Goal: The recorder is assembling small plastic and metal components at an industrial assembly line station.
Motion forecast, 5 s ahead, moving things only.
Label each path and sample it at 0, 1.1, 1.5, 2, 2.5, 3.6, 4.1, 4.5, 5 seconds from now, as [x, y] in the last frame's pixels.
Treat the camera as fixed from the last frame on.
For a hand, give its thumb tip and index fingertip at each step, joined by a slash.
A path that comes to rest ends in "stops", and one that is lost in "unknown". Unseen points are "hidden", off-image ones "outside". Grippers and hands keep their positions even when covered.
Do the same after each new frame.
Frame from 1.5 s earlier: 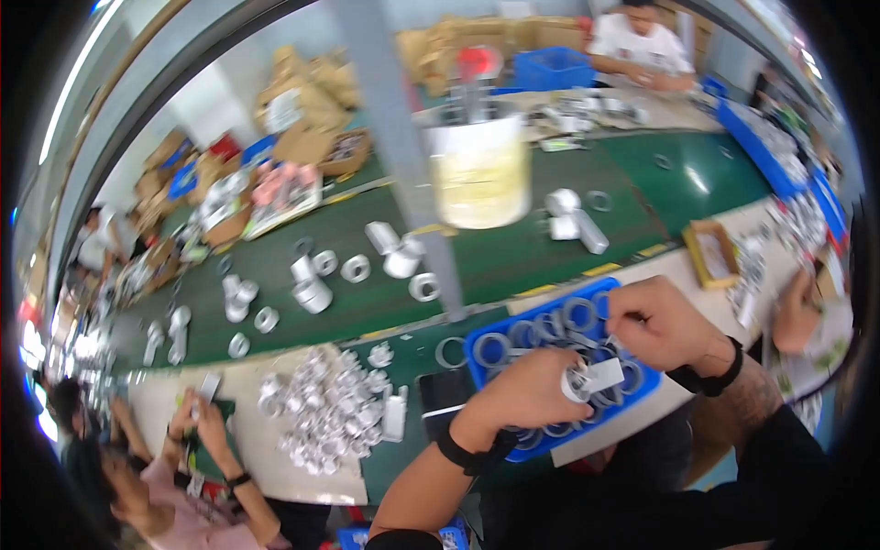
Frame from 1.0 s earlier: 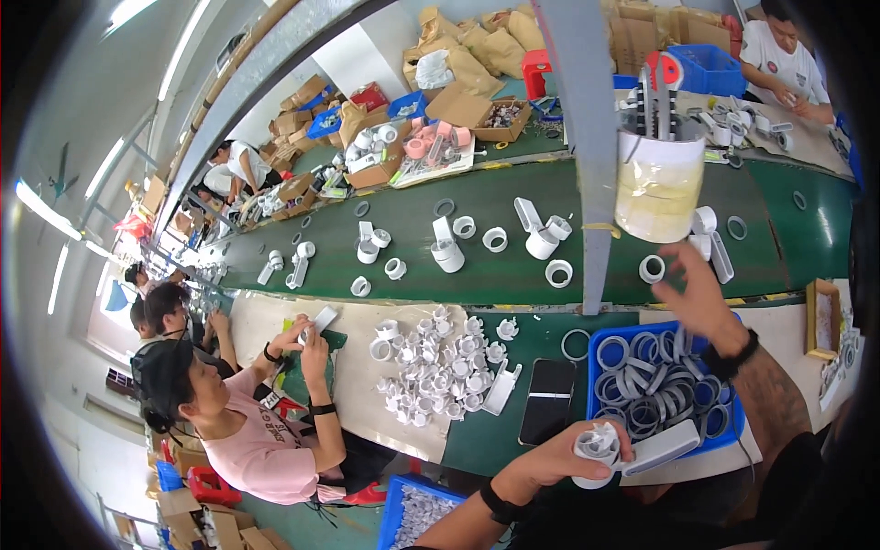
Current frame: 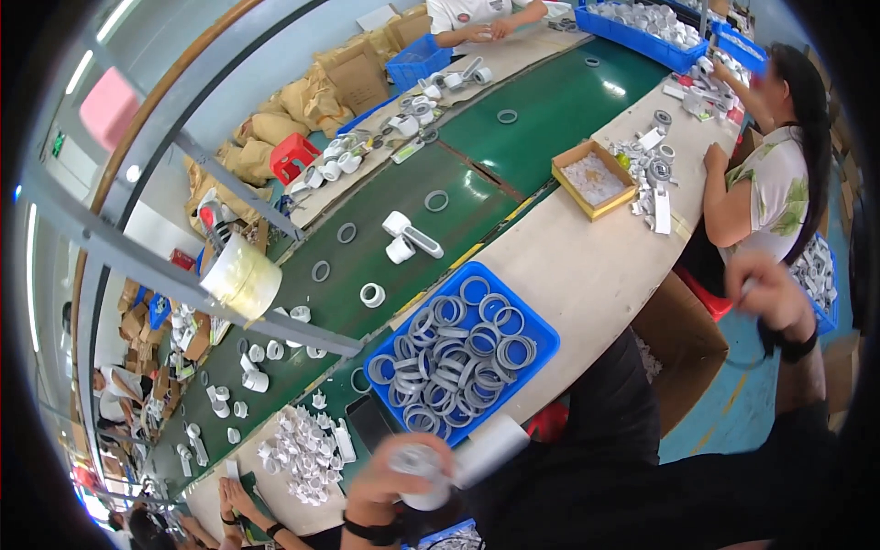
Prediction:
white plastic housing with handle: [429, 470] [336, 322] [320, 289] stops
white plastic housing with handle: [406, 239] [400, 231] [449, 291] [513, 362] [513, 331] [467, 362] [479, 373] [435, 344] [387, 403]
left hand: [431, 487]/[447, 461] [416, 249]/[390, 237] [412, 296]/[430, 275] [448, 335]/[505, 314] [472, 322]/[502, 306] [500, 382]/[458, 347] [504, 383]/[472, 353] [481, 359]/[452, 343] [477, 409]/[456, 387]
right hand: [748, 310]/[744, 304] [660, 349]/[667, 341] [656, 376]/[656, 373] [519, 392]/[487, 343] [493, 330]/[502, 290] [496, 347]/[474, 332] [475, 372]/[483, 348] [428, 367]/[458, 347] [427, 393]/[447, 389]

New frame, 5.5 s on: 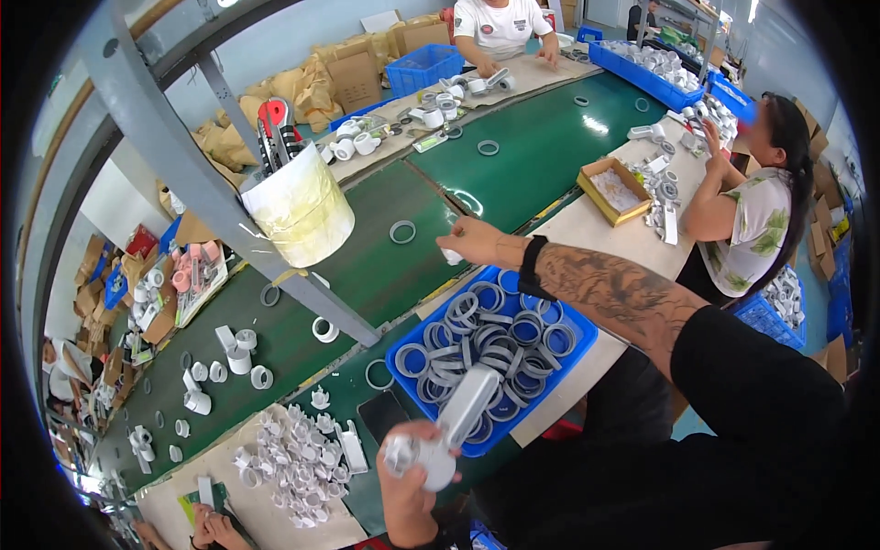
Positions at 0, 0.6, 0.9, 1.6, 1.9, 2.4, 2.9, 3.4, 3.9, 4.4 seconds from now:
white plastic housing with handle: [433, 447] [559, 467] [571, 465] [482, 335] [389, 235] [392, 261] [433, 263] stops
white plastic collar ring: [452, 253] [445, 215] stops
left hand: [421, 471]/[428, 434] [577, 482]/[576, 447] [603, 488]/[594, 456] [521, 376]/[469, 319] [417, 233]/[383, 228] [401, 233]/[356, 246] [512, 322]/[554, 265] [497, 315]/[543, 258] [601, 334]/[630, 309] [602, 369]/[646, 350]
right hand: [442, 246]/[456, 244] [586, 456]/[554, 453] [606, 460]/[581, 450] [692, 317]/[692, 326] [679, 403]/[677, 413] [681, 384]/[681, 392] [669, 338]/[666, 334] [683, 334]/[680, 331] [676, 358]/[669, 349] [657, 382]/[650, 379]

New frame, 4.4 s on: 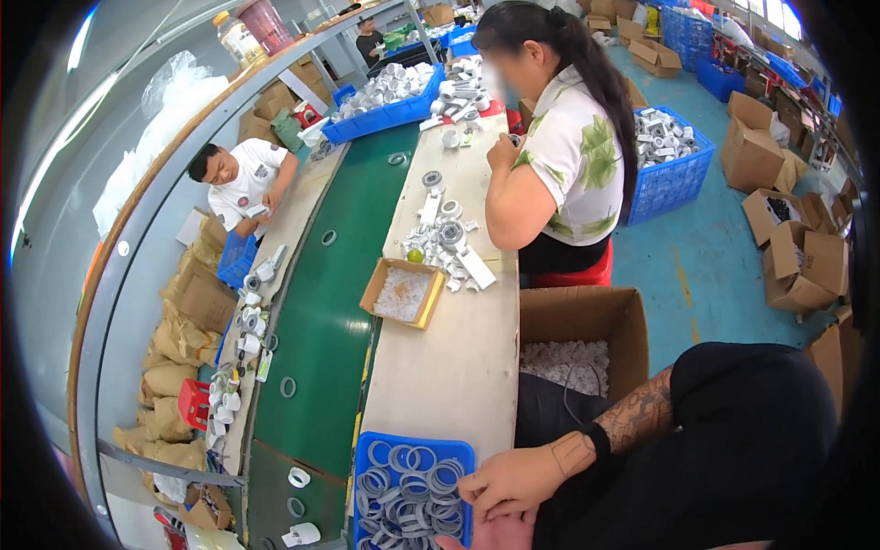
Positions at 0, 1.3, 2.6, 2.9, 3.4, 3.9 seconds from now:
left hand: [432, 546]/[480, 490] [432, 523]/[436, 521] [474, 531]/[460, 529] [545, 532]/[527, 522] [537, 530]/[526, 525] [510, 535]/[507, 534]
right hand: [499, 519]/[493, 518] [442, 523]/[444, 517] [472, 533]/[478, 525] [527, 526]/[528, 518] [431, 433]/[436, 438] [392, 385]/[395, 385]

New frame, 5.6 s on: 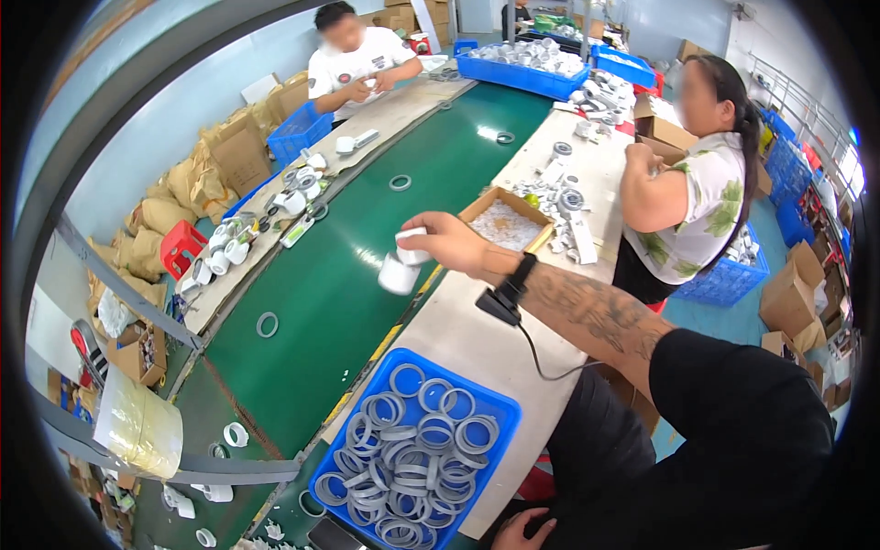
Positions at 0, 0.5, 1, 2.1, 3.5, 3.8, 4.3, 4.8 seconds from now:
white plastic housing with handle: [404, 261] [583, 443] [529, 450] hidden [433, 351] [367, 411] [528, 547] outside
white plastic collar ring: hidden hidden hidden hidden hidden [390, 316] [398, 394] [398, 394]
left hand: [553, 525]/[542, 513] [573, 461]/[488, 434] [526, 465]/[476, 439] [455, 331]/[452, 321] [476, 364]/[449, 349] [395, 402]/[376, 402] [587, 542]/[576, 513] [666, 540]/[653, 509]
right hand: [404, 243]/[406, 236] [545, 415]/[511, 417] [532, 444]/[506, 418] [450, 322]/[465, 322] [421, 323]/[429, 325] [371, 293]/[384, 316] [573, 537]/[530, 544] [664, 523]/[663, 518]

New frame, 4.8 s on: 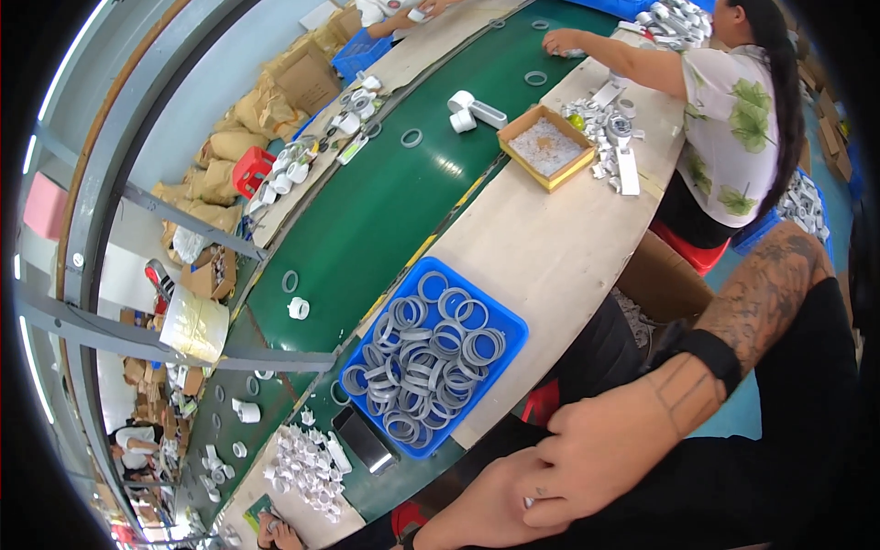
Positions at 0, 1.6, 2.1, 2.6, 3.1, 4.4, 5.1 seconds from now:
white plastic housing with handle: [531, 502] [272, 335] stops
white plastic housing with handle: [467, 113] [436, 117] [412, 240] [514, 297] hidden hidden hidden
left hand: [576, 514]/[577, 475] [376, 395]/[365, 375] [451, 324]/[347, 244] [534, 322]/[485, 283] [533, 298]/[497, 269] [550, 295]/[522, 256] [429, 295]/[417, 273]
right hand: [562, 494]/[559, 488] [447, 143]/[433, 132] [460, 264]/[417, 227] [509, 309]/[508, 282] [482, 262]/[498, 256] [478, 266]/[494, 265] [369, 257]/[389, 261]

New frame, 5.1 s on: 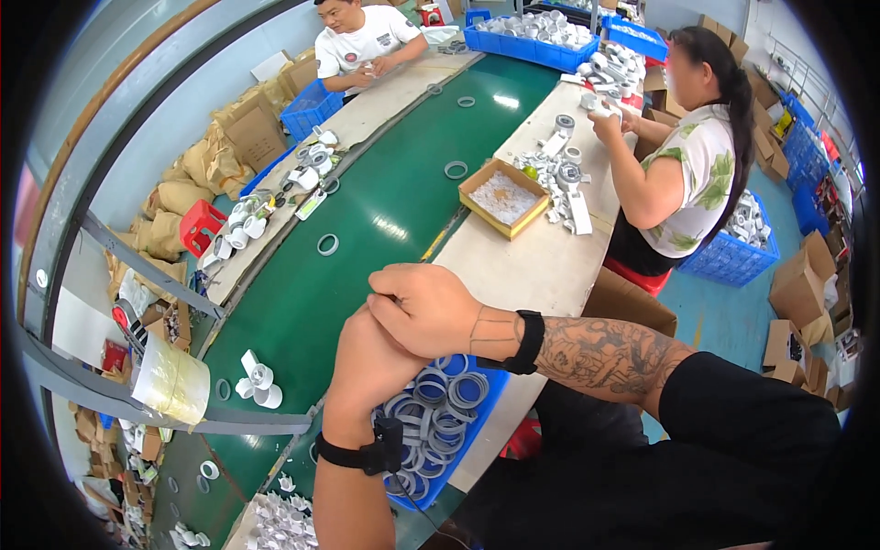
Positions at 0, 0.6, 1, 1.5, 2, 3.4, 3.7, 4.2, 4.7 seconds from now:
white plastic housing with handle: hidden [391, 347] [387, 347] [334, 429] [484, 500] [308, 321] [297, 335] stops
white plastic housing with handle: hidden [432, 147] [432, 147] [432, 147] [432, 147] [432, 147] [432, 147] [402, 161] [399, 180]
white plastic collar ring: hidden hidden [428, 250] [320, 315] [302, 380] stops
left hand: [437, 336]/[422, 316] [424, 354]/[404, 331] [413, 386]/[404, 361] [330, 445]/[332, 418] [509, 516]/[495, 470] [330, 322]/[304, 311] [368, 387]/[338, 374] [394, 414]/[368, 402] [379, 430]/[361, 418]
right hand: [378, 301]/[395, 305] [356, 327]/[382, 324] [418, 245]/[408, 252] [308, 358]/[302, 329] [523, 507]/[507, 508] [615, 375]/[618, 370] [605, 354]/[596, 350] [405, 184]/[398, 177] [395, 173]/[395, 158]

